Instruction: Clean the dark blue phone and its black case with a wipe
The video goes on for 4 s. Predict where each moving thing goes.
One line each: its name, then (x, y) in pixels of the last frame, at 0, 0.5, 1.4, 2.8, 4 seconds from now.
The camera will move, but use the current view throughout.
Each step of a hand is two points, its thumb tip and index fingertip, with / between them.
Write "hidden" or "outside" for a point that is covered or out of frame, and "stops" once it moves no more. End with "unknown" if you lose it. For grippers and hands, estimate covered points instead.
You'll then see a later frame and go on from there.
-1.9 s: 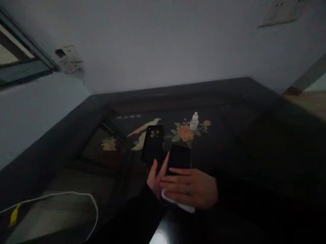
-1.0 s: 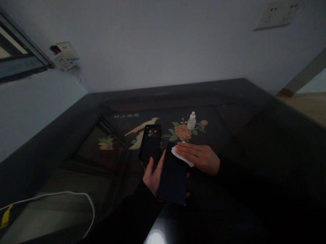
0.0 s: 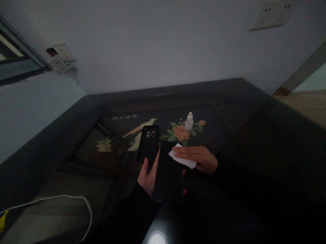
white wipe: (181, 157) (178, 153) (174, 173) (168, 191) (174, 206)
left hand: (146, 157)/(162, 151) (151, 159)/(166, 154) (153, 160)/(165, 153) (153, 160)/(169, 155) (152, 158)/(164, 152)
right hand: (186, 160)/(174, 155) (184, 160)/(172, 152) (183, 178)/(170, 171) (175, 198)/(163, 192) (179, 204)/(167, 201)

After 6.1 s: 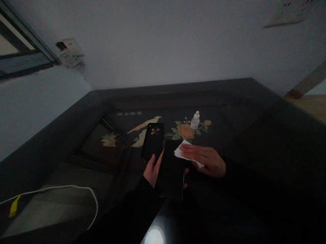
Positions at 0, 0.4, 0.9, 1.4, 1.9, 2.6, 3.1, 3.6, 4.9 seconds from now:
dark blue phone: (171, 169) (171, 169) (173, 169) (173, 170) (174, 172) (177, 172) stops
white wipe: (186, 153) (185, 161) (184, 200) (185, 179) (187, 161) (188, 150) (181, 174) (182, 159) (178, 158)
left hand: (157, 154)/(167, 150) (156, 154)/(166, 150) (157, 155)/(167, 150) (157, 155)/(168, 150) (159, 156)/(169, 150) (162, 157)/(171, 150) (160, 157)/(171, 151) (162, 156)/(173, 150) (164, 158)/(173, 153)
right hand: (194, 169)/(181, 159) (192, 176)/(178, 166) (195, 212)/(178, 198) (195, 192)/(179, 179) (196, 174)/(182, 161) (193, 163)/(182, 152) (192, 184)/(177, 173) (188, 171)/(176, 160) (184, 173)/(173, 160)

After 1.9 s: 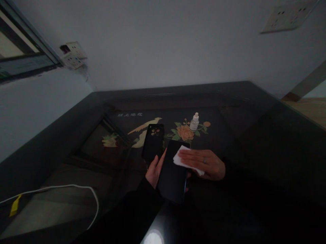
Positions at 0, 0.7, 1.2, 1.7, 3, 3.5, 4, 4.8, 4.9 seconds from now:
white wipe: (186, 160) (187, 150) (180, 173) (181, 159) (178, 157) (176, 163) (174, 181) (178, 169) (177, 197)
left hand: (159, 155)/(169, 150) (162, 156)/(170, 150) (160, 156)/(170, 151) (162, 156)/(173, 150) (164, 157)/(173, 153) (164, 161)/(172, 152) (161, 157)/(171, 150) stops
right hand: (195, 173)/(181, 161) (192, 162)/(182, 152) (191, 182)/(176, 171) (187, 170)/(176, 159) (183, 172)/(172, 159) (180, 180)/(169, 167) (180, 191)/(168, 182) (185, 185)/(172, 172) (185, 205)/(171, 196)

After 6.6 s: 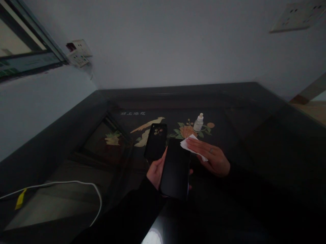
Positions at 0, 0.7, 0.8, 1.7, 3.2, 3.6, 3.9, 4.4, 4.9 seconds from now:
dark blue phone: (176, 169) (177, 167) (178, 166) (167, 161) (177, 178) (178, 181) (179, 178) (180, 180) (170, 169)
white wipe: (193, 146) (178, 176) (180, 203) (192, 167) (196, 138) (181, 149) (185, 145) (179, 156) (187, 148)
left hand: (164, 158)/(170, 148) (164, 158)/(170, 147) (165, 157)/(170, 147) (158, 159)/(153, 142) (166, 156)/(184, 156) (166, 156)/(178, 150) (164, 158)/(177, 151) (166, 159)/(175, 152) (154, 153)/(163, 146)
right hand: (197, 158)/(187, 147) (186, 188)/(172, 177) (185, 214)/(171, 208) (195, 175)/(182, 163) (200, 141)/(190, 135) (186, 159)/(176, 151) (189, 155)/(178, 146) (185, 166)/(175, 156) (191, 157)/(180, 148)

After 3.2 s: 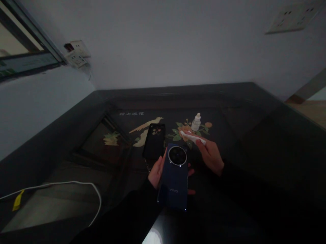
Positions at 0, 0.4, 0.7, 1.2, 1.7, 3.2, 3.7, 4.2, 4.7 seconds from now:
dark blue phone: (174, 176) (175, 180) (177, 177) (177, 178) (168, 169) (169, 170) (166, 166) (170, 171) (175, 175)
white wipe: (193, 138) (178, 148) (181, 144) (176, 155) (184, 147) (188, 141) (177, 163) (176, 150) (168, 184)
left hand: (164, 155)/(181, 155) (164, 156)/(175, 149) (162, 157)/(174, 151) (163, 158)/(173, 151) (151, 152)/(161, 146) (150, 151)/(166, 147) (148, 151)/(160, 145) unknown
right hand: (196, 141)/(187, 135) (183, 158)/(173, 150) (185, 154)/(175, 146) (182, 165)/(171, 155) (188, 156)/(177, 147) (191, 149)/(181, 140) (183, 178)/(170, 165) (180, 161)/(170, 149) (176, 194)/(161, 183)

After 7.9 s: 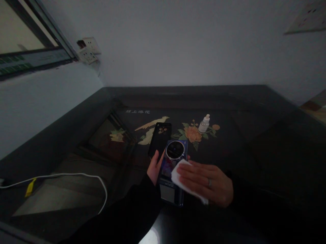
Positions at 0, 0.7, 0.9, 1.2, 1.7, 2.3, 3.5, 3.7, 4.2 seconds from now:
white wipe: (187, 182) (184, 189) (185, 186) (185, 208) (185, 195) (201, 145) (189, 191) (192, 175) (199, 203)
left hand: (161, 150)/(176, 147) (163, 150)/(177, 147) (163, 151)/(179, 149) (163, 150)/(181, 149) (164, 152)/(183, 154) (163, 151)/(177, 150) (167, 154)/(182, 152) (168, 150)/(183, 148) (172, 158)/(187, 158)
right hand: (194, 192)/(180, 180) (190, 199)/(176, 191) (192, 200)/(178, 187) (189, 220)/(175, 214) (190, 205)/(176, 196) (204, 153)/(194, 139) (194, 195)/(179, 190) (201, 182)/(184, 171) (200, 203)/(188, 199)

